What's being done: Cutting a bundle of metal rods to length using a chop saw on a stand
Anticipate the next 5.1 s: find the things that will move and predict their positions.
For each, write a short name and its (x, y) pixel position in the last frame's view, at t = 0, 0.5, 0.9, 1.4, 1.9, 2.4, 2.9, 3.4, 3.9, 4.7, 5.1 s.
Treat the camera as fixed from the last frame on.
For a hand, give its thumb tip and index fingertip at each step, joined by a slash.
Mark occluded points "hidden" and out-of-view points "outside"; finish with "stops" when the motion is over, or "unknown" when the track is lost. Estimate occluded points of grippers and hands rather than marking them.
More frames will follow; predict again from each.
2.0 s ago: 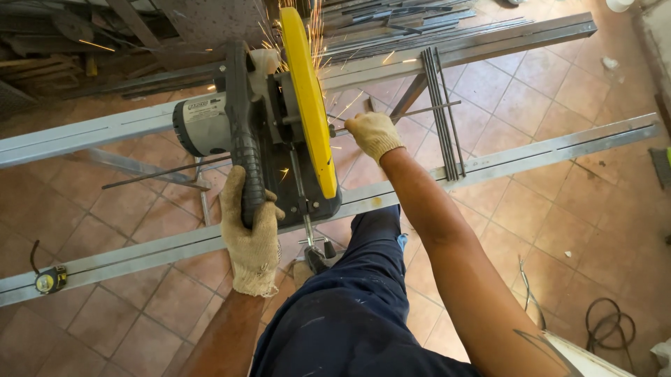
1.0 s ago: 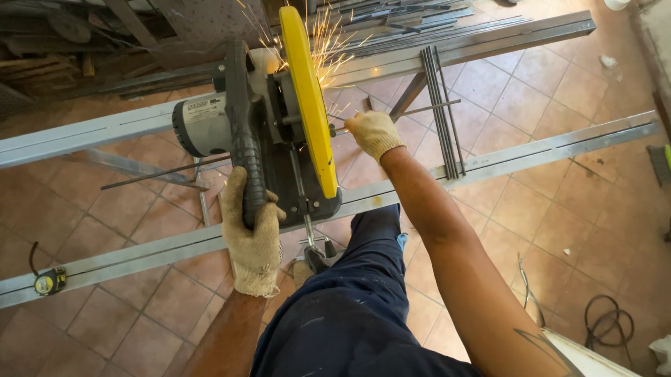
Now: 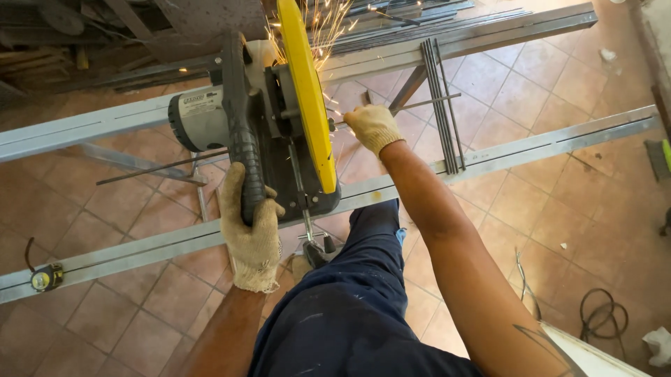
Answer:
chop saw with yellow guard: (261, 115) (262, 115) (261, 114) (242, 122) (238, 123) (228, 125) (232, 120) (231, 119) (247, 116) stops
left hand: (265, 200)/(235, 160) (264, 200)/(236, 164) (265, 199)/(235, 163) (271, 198)/(239, 164) (277, 198)/(245, 167) (279, 197)/(243, 165) (279, 197)/(247, 165) (276, 198)/(245, 164) (277, 200)/(248, 166) (274, 201)/(244, 169) (271, 200)/(244, 169)
right hand: (359, 120)/(352, 122) (357, 123)/(352, 125) (358, 121)/(353, 123) (356, 124)/(354, 123) (356, 119)/(357, 118) (355, 124)/(355, 123) (356, 123)/(357, 122) (355, 124)/(357, 123) (360, 123)/(355, 122) (363, 127)/(359, 121) (365, 133)/(359, 120)

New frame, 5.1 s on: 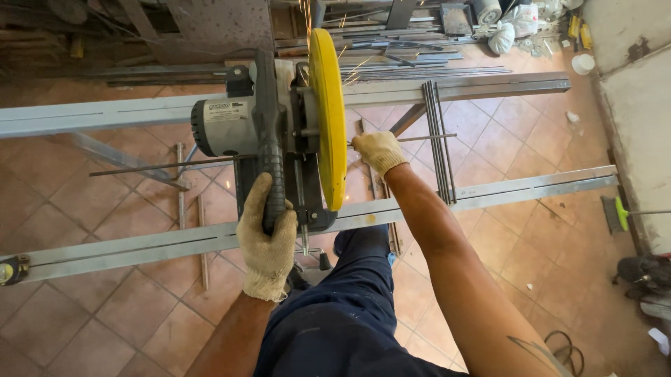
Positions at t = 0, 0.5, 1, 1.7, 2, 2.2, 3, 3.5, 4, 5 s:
chop saw with yellow guard: (276, 128) (275, 128) (275, 128) (276, 130) (276, 130) (275, 131) (280, 136) (289, 106) (273, 72) (250, 89)
thin metal rod: (398, 140) (398, 139) (398, 139) (399, 140) (400, 141) (399, 140) (405, 150) (389, 165) (378, 197) (323, 209)
left hand: (285, 211)/(264, 178) (285, 211)/(263, 179) (285, 212)/(265, 179) (286, 213)/(266, 180) (287, 212)/(265, 178) (286, 212)/(265, 179) (293, 228)/(273, 197) (279, 92)/(240, 39) outside (209, 25)/(211, 28)
right hand: (366, 158)/(361, 146) (366, 158)/(361, 146) (364, 151)/(361, 145) (364, 158)/(361, 145) (364, 160)/(360, 146) (364, 159)/(361, 147) (368, 159)/(364, 151) (380, 170)/(380, 165) (370, 195)/(371, 186) (310, 214)/(312, 206)

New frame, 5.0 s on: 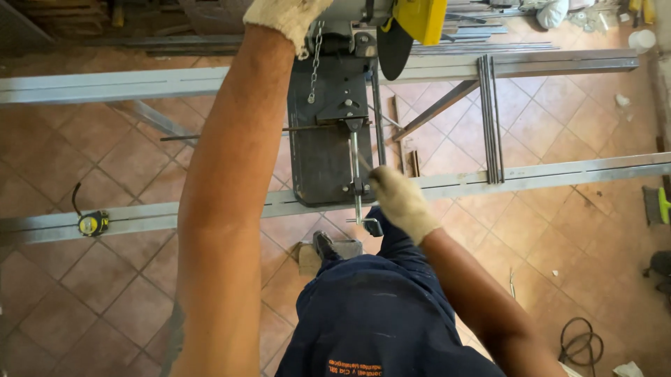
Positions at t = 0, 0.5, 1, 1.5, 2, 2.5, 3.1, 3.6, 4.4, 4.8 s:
chop saw with yellow guard: (335, 58) (332, 47) (335, 49) (334, 40) stops
thin metal rod: (380, 181) (355, 178) (355, 180) (361, 173) (390, 164) (385, 162) (378, 168) (376, 170) (373, 174) (379, 130)
left hand: outside (274, 118)/(280, 126) (303, 158)/(289, 156) (300, 163)/(289, 158) (356, 143)/(359, 139) (393, 107)/(394, 109) (392, 110)/(389, 110) (398, 110)/(394, 114) (391, 107)/(387, 114) (396, 123)/(389, 120)
right hand: (368, 185)/(368, 177) (351, 181)/(350, 176) (349, 182)/(352, 179) (355, 178)/(356, 174) (378, 142)/(379, 140) (380, 131)/(389, 133) (376, 136)/(378, 142) (378, 136)/(371, 143) (377, 136)/(369, 140) (369, 141)/(367, 141)

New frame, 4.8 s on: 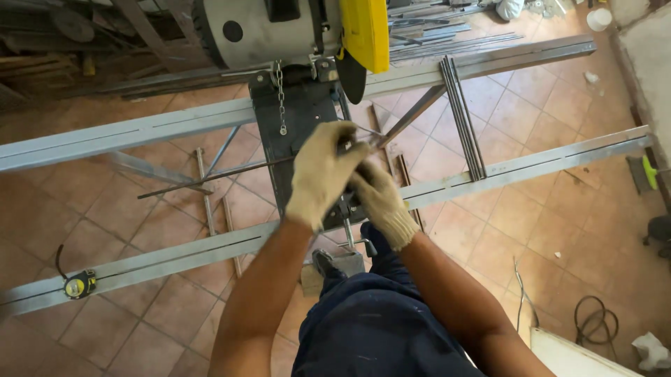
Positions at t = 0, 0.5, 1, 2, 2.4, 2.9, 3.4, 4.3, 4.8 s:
thin metal rod: (354, 157) (313, 174) (351, 185) (357, 188) (353, 189) (349, 191) (350, 190) (356, 186) (436, 154)
left hand: (369, 150)/(362, 147) (302, 156)/(308, 142) (361, 152)/(365, 139) (363, 141)/(370, 144) (364, 145)/(361, 150) (359, 142)/(362, 147) (361, 142)/(357, 148) (261, 56)/(248, 63) unknown
right hand: (346, 169)/(345, 168) (359, 224)/(353, 220) (339, 224)/(343, 212) (350, 193)/(351, 190) (341, 198)/(347, 195) (342, 196)/(341, 193) (333, 197)/(343, 187) (357, 198)/(347, 194) (436, 156)/(433, 150)

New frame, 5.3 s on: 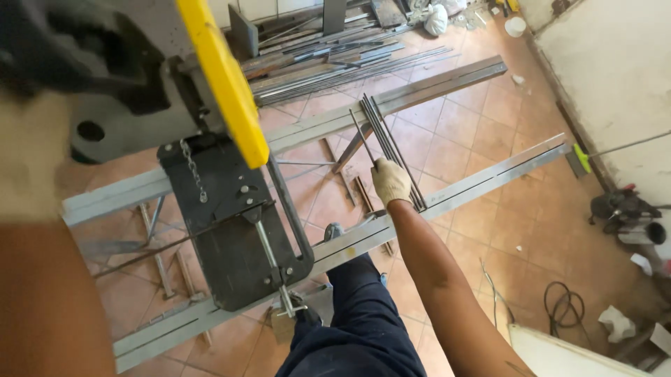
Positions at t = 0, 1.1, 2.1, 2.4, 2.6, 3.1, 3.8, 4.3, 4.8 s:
thin metal rod: (380, 176) (383, 160) stops
left hand: (64, 47)/(49, 56) (215, 271)/(220, 263) (311, 326)/(287, 298) (320, 305)/(314, 290) (320, 291)/(319, 295) (314, 294)/(317, 296) (300, 289)/(305, 306) (280, 315)/(269, 327) (298, 307)/(289, 316)
right hand: (373, 168)/(378, 170) (350, 190)/(356, 189) (273, 260)/(275, 248) (286, 271)/(285, 259) (266, 295)/(256, 273) (216, 248)/(210, 232) (204, 229)/(201, 230) stops

